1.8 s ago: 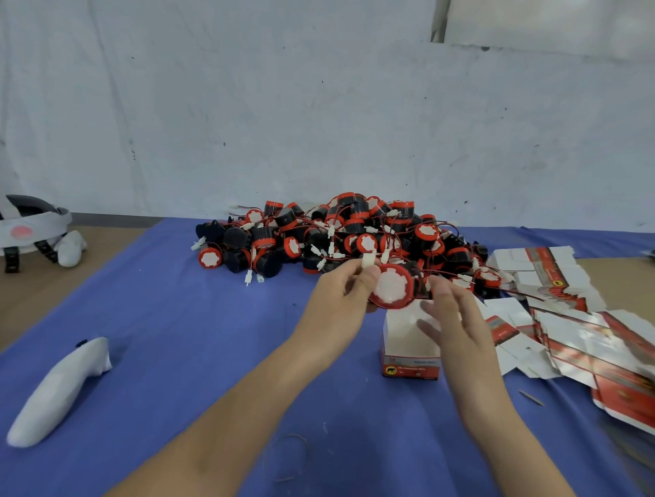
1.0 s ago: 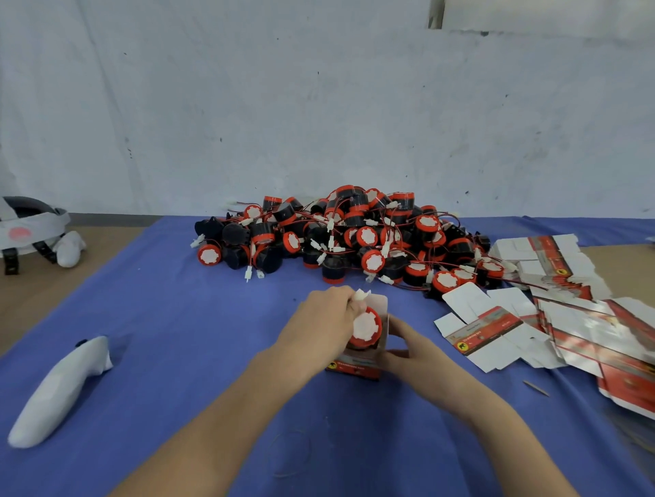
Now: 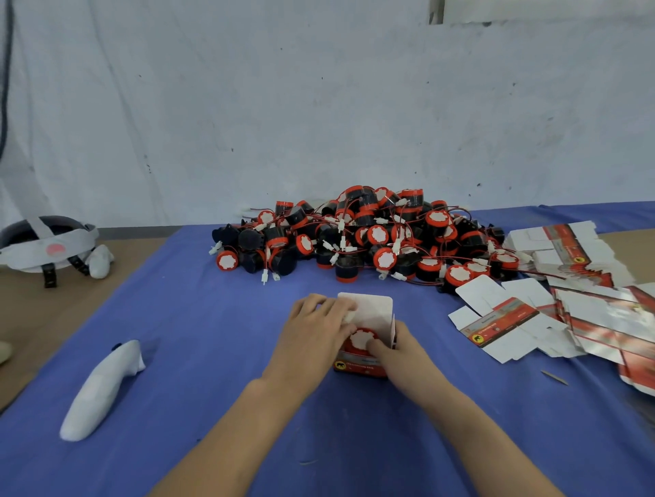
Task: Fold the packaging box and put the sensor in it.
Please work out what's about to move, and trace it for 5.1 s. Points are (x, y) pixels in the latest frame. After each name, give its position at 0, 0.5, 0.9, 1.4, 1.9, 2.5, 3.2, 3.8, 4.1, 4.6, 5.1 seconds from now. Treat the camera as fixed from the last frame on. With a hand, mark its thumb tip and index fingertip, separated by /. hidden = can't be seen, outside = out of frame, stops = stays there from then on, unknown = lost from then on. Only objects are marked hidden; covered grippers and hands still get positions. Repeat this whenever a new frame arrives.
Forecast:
red and black round sensor: (360, 340) (361, 341) (361, 341) (362, 342) (361, 340) (361, 340) (362, 341) (359, 335) (356, 345) (346, 350) (359, 361)
red and white packaging box: (364, 343) (364, 343) (365, 343) (365, 343) (364, 344) (366, 344) (364, 344) (362, 339) (358, 348) (348, 353) (356, 353)
left hand: (354, 319)/(352, 301) (344, 316)/(349, 316) (330, 330)/(336, 324) (320, 332)/(332, 326) (329, 336)/(326, 345) (331, 342)/(329, 356) (337, 323)/(347, 341) (336, 309)/(356, 326) (339, 316)/(353, 309) (343, 303)/(353, 331) (347, 328)/(356, 316)
right hand: (367, 335)/(372, 328) (369, 334)/(374, 321) (368, 335)/(373, 322) (369, 334)/(371, 328) (368, 331)/(371, 323) (368, 330)/(374, 323) (395, 312)/(365, 326) (383, 317)/(359, 321) (380, 319)/(352, 321) (362, 324)/(344, 329) (364, 331)/(354, 322)

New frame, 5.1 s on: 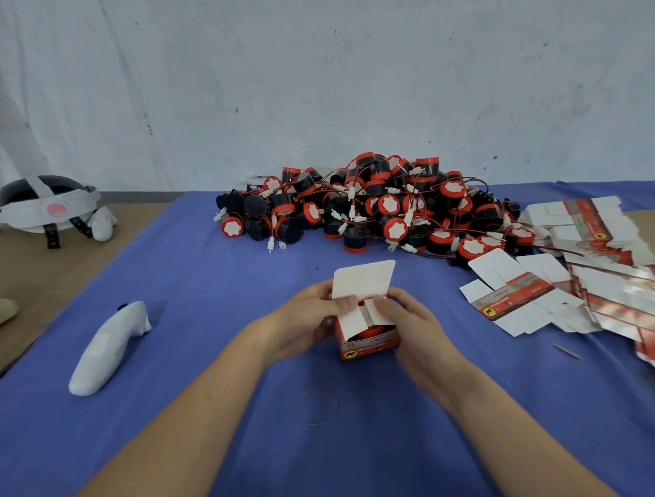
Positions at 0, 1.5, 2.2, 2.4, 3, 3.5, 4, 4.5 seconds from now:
red and white packaging box: (365, 322) (372, 310) (380, 315) (379, 312) (380, 315) (387, 316) (392, 316) (391, 321)
left hand: (357, 297)/(367, 285) (365, 293)/(371, 284) (366, 297)/(362, 272) (366, 295)/(373, 293) (361, 293)/(376, 302) (356, 295)/(379, 287) (390, 321)/(385, 287) (380, 313)/(384, 295)
right hand: (375, 300)/(365, 291) (388, 286)/(382, 283) (394, 290)/(386, 293) (394, 288)/(385, 298) (394, 281)/(384, 302) (400, 284)/(383, 294) (406, 291)/(388, 293) (396, 297)/(382, 300)

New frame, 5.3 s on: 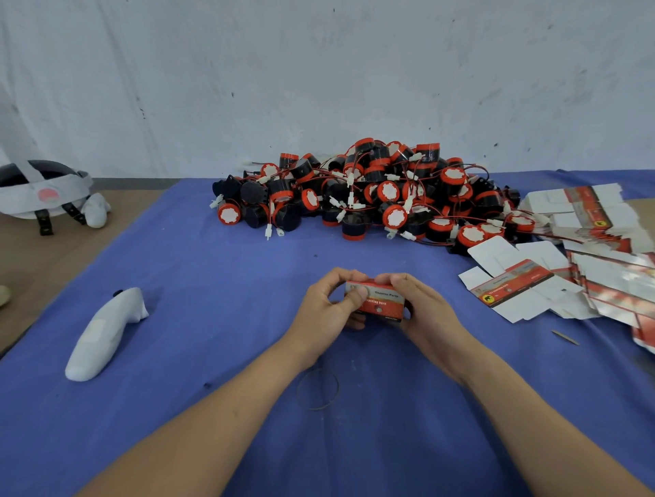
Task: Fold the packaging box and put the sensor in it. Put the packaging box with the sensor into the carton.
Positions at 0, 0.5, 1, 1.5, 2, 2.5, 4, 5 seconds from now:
red and white packaging box: (377, 300) (370, 286) (371, 287) (467, 288) hidden hidden hidden hidden
red and white packaging box: (512, 282) (512, 282) (512, 282) (512, 282) (512, 282) (512, 282) (419, 266) (397, 251)
left hand: (363, 287)/(366, 281) (353, 276)/(362, 273) (353, 271)/(361, 275) (442, 272)/(439, 259) unknown
right hand: (387, 280)/(372, 284) (367, 299)/(378, 268) (367, 293)/(373, 286) (490, 288)/(511, 247) outside (488, 299)/(491, 274) (425, 247)/(440, 228) (419, 262)/(404, 226)

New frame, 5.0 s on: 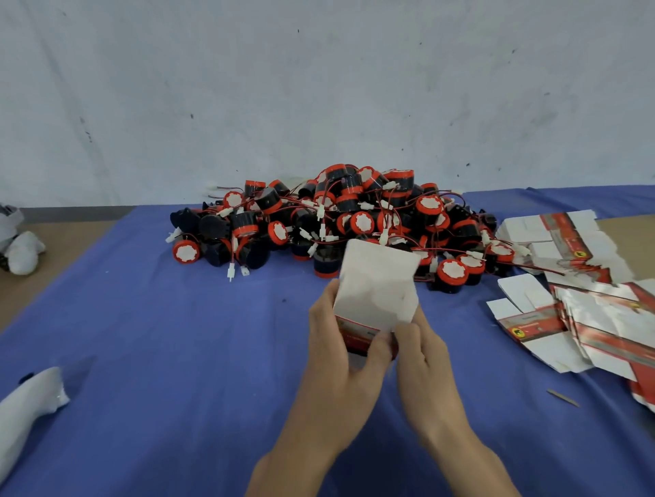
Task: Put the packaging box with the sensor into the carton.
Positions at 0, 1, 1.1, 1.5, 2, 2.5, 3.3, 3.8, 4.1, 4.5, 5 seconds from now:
red and white packaging box: (374, 302) (408, 302) (412, 304) (419, 305) (406, 328) (314, 292) (359, 331) (357, 336) (358, 335) (364, 333) (342, 323)
left hand: (390, 338)/(351, 279) (360, 326)/(352, 288) (364, 325)/(356, 289) (337, 307)/(354, 322) (380, 334)/(313, 287) (325, 290)/(229, 254) (403, 385)/(333, 270) (404, 394)/(328, 271) (403, 388)/(332, 268) (385, 369)/(362, 302) (333, 318)/(335, 305)
right hand: (398, 327)/(379, 281) (444, 304)/(397, 302) (440, 308)/(388, 306) (415, 309)/(391, 301) (397, 313)/(382, 293) (385, 325)/(382, 295) (365, 313)/(342, 303) (354, 323)/(342, 301) (355, 326)/(343, 303) (382, 312)/(361, 292) (335, 337)/(365, 284)

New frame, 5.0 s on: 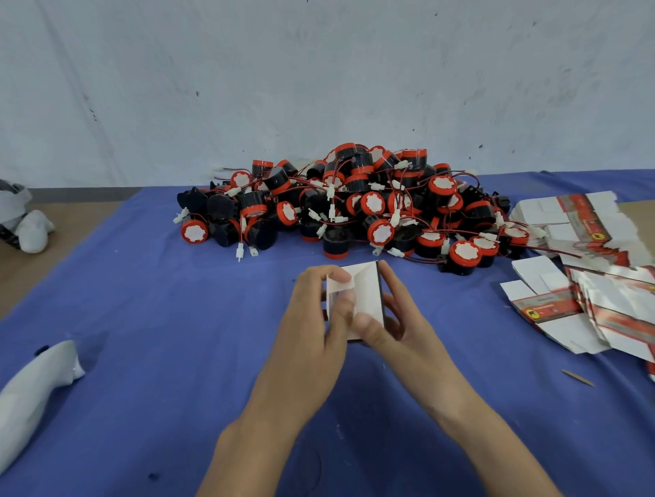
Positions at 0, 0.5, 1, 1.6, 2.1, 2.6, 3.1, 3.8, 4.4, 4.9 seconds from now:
red and white packaging box: (355, 300) (364, 298) (367, 304) (348, 307) (353, 300) (348, 307) (340, 310) (402, 307) (410, 318) (410, 318)
red and black round sensor: (336, 242) (336, 242) (336, 242) (336, 242) (336, 242) (336, 242) (336, 242) (336, 242) (343, 236) (332, 127)
left hand: (349, 293)/(351, 280) (332, 274)/(367, 262) (357, 286)/(363, 286) (347, 289)/(342, 262) (342, 283)/(332, 257) (352, 291)/(357, 274) (349, 342)/(387, 316) (328, 251)/(336, 233) (349, 245)/(322, 237) (321, 169)/(312, 82)
right hand: (351, 311)/(381, 260) (365, 313)/(387, 257) (384, 297)/(387, 259) (371, 303)/(368, 263) (387, 296)/(376, 258) (384, 295)/(358, 281) (374, 303)/(356, 286) (430, 275)/(407, 272) (465, 274)/(449, 261) (500, 243)/(481, 221)

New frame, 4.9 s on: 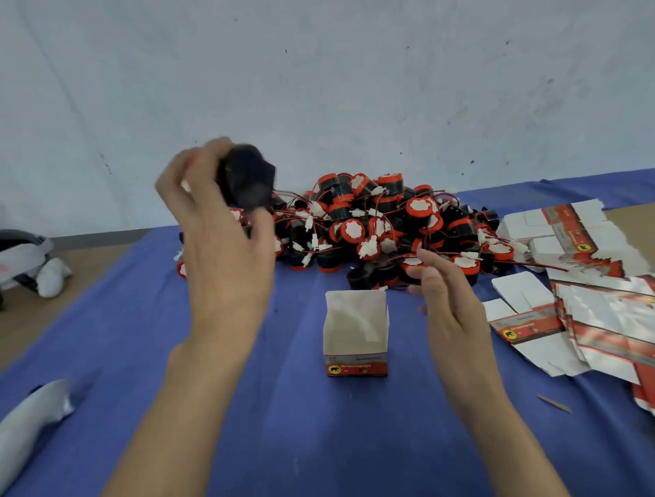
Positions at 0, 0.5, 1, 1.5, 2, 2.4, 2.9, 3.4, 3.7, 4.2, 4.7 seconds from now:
red and white packaging box: (356, 336) (356, 336) (356, 336) (356, 336) (356, 336) (356, 336) (356, 336) (335, 354) (333, 354) stops
red and black round sensor: (247, 178) (364, 240) (395, 253) (407, 275) (395, 323) (395, 341) (342, 320) (341, 331) (346, 338) (339, 345) (331, 351)
left hand: (249, 214)/(222, 143) (345, 277)/(327, 189) (342, 288)/(359, 285) (363, 305)/(352, 311) (354, 327)/(387, 275) (362, 354)/(376, 336) (325, 333)/(330, 319) (336, 343)/(334, 326) (325, 344)/(327, 332) (321, 342)/(318, 356) (321, 311)/(324, 290)
right hand: (435, 268)/(418, 247) (376, 252)/(332, 251) (417, 253)/(356, 248) (419, 260)/(360, 260) (390, 286)/(355, 341) (380, 307)/(356, 350) (391, 327)/(384, 308) (363, 326)/(355, 325) (354, 339)/(355, 326) (333, 340)/(342, 333) (333, 341)/(344, 330)

